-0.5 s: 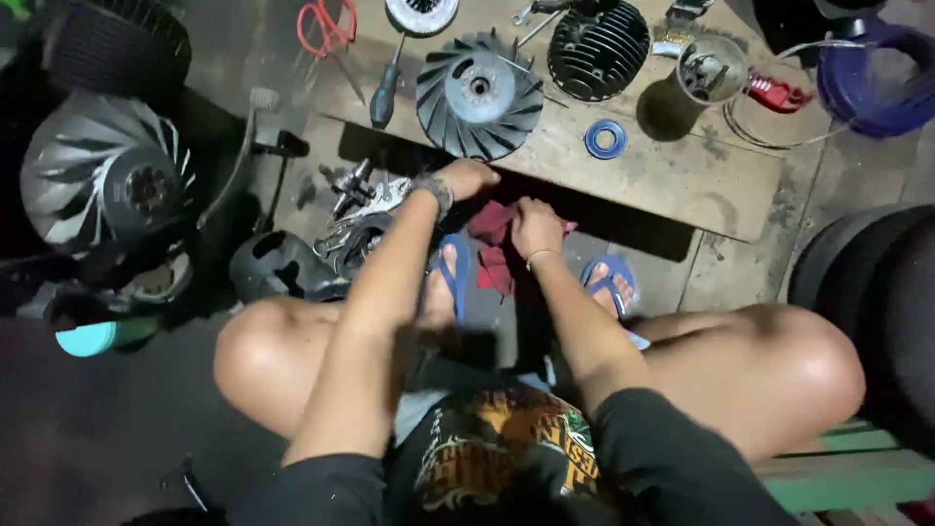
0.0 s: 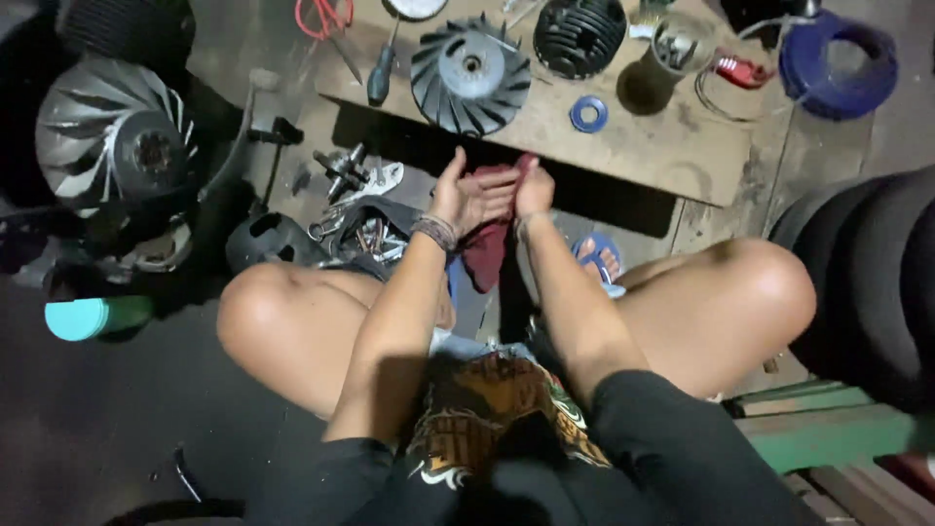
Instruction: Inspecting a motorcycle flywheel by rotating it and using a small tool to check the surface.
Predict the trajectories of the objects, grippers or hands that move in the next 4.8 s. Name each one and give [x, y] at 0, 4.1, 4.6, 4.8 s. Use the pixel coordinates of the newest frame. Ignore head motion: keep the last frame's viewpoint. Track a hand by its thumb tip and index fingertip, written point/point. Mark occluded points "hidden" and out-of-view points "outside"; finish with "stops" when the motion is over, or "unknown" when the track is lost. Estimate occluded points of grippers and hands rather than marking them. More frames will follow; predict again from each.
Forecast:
dark red rag: [489, 237] [443, 243] stops
right hand: [526, 168]/[509, 184] [500, 182]/[515, 179] stops

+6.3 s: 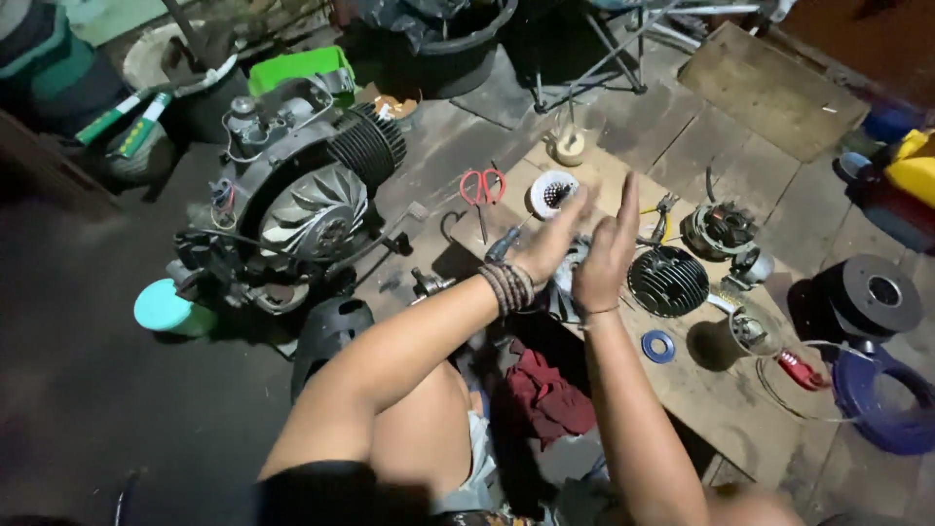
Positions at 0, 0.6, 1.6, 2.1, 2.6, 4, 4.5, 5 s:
left hand: [592, 189]/[595, 190] [528, 182]/[564, 193] [540, 198]/[579, 206] [543, 174]/[565, 174] [516, 164]/[544, 158] [520, 279]/[506, 264] [519, 278]/[502, 264] [524, 285]/[509, 271]
right hand: [607, 223]/[627, 180] [550, 242]/[559, 199] [578, 259]/[603, 224] [627, 271]/[577, 218] [497, 292]/[512, 259] [618, 289]/[627, 276] [613, 286]/[625, 280] [603, 279]/[605, 274]

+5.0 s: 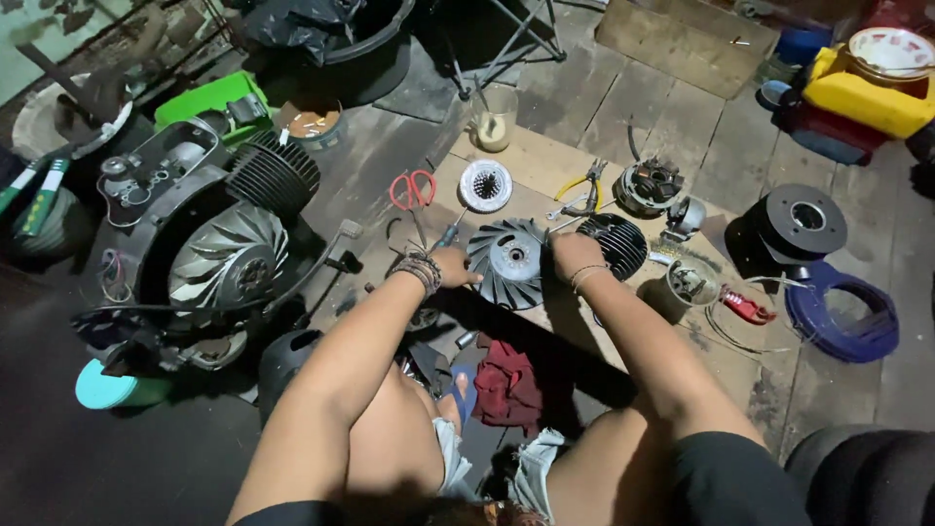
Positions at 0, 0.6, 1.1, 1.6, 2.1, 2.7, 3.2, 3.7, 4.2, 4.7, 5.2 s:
left hand: [483, 274]/[467, 261] [476, 274]/[459, 263] [474, 275]/[458, 261] [474, 275]/[455, 265] [473, 275]/[451, 263] [471, 280]/[456, 265] [479, 278]/[464, 261] [490, 280]/[474, 260] [491, 280]/[469, 272] [497, 280]/[477, 271] [503, 294]/[475, 284]
right hand: [560, 251]/[562, 246] [583, 253]/[580, 251] [573, 264]/[579, 260] [567, 270]/[573, 267] [571, 269]/[573, 275] [575, 267]/[578, 275] [568, 264]/[572, 272] [576, 258]/[584, 260] [569, 252]/[570, 259] stops

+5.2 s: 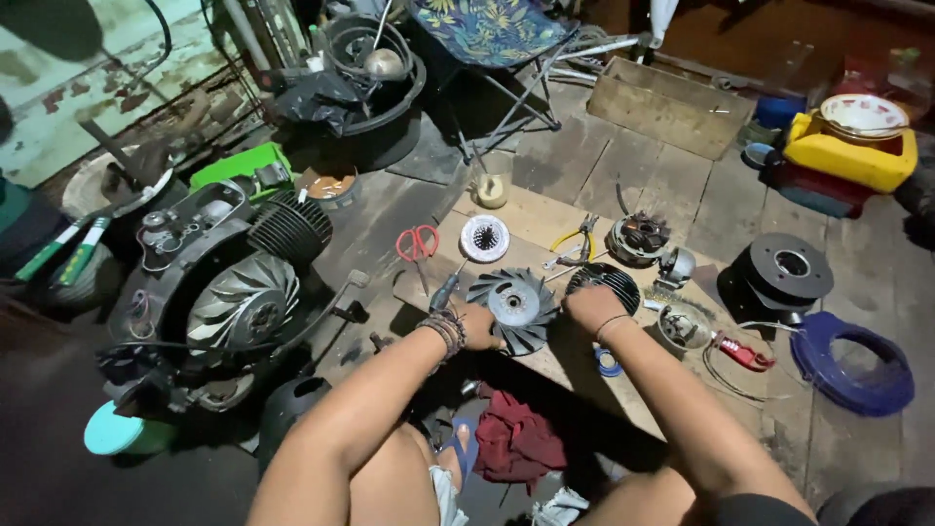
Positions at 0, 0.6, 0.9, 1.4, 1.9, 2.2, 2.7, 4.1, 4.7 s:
left hand: [507, 342]/[479, 332] [507, 343]/[484, 328] [503, 334]/[490, 320] [502, 346]/[485, 335] [490, 342]/[481, 323] [508, 330]/[504, 313] [511, 338]/[505, 326] stops
right hand: [570, 305]/[574, 310] [560, 302]/[565, 307] [562, 307]/[566, 315] [581, 304]/[587, 312] [581, 327]/[588, 327] [567, 317]/[564, 317] [579, 331]/[574, 323] [569, 342]/[563, 335] [575, 321]/[569, 308]

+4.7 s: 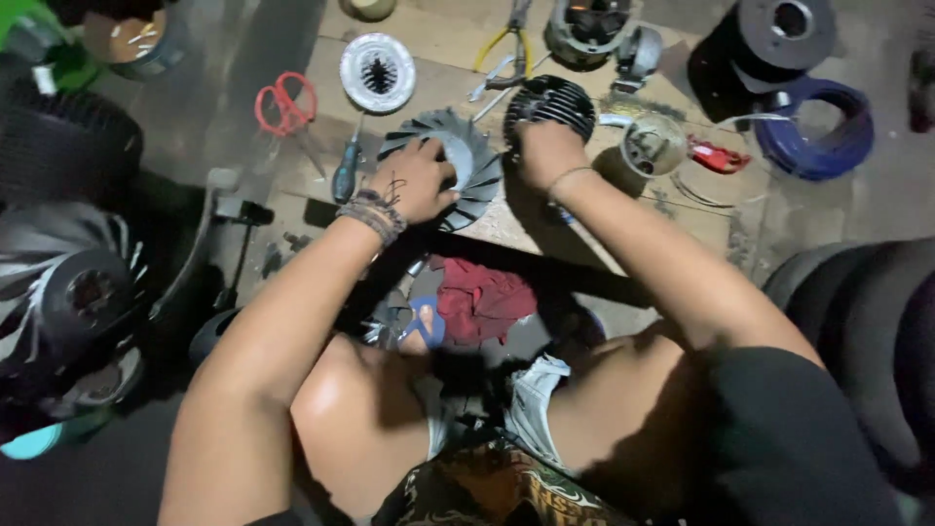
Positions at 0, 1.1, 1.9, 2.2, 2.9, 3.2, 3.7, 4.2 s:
grey finned flywheel: [440, 168] [433, 167] [443, 164] [441, 164] [431, 179] [433, 180] [426, 185] [426, 184]
small metal tool: [516, 155] [503, 159] [526, 178] [519, 183] [502, 168] [504, 167] [506, 169] [507, 176]
left hand: [455, 195]/[446, 180] [455, 195]/[446, 180] [428, 219]/[452, 136] [417, 231]/[454, 133] [433, 176]/[427, 142] [444, 203]/[425, 150] [450, 230]/[449, 156] [448, 231]/[447, 155]
right hand: [529, 154]/[519, 137] [510, 162]/[512, 151] [526, 193]/[526, 185] [524, 194]/[520, 184] [507, 175]/[501, 169] [512, 172]/[504, 162] [508, 179]/[500, 175] [508, 183]/[500, 180]

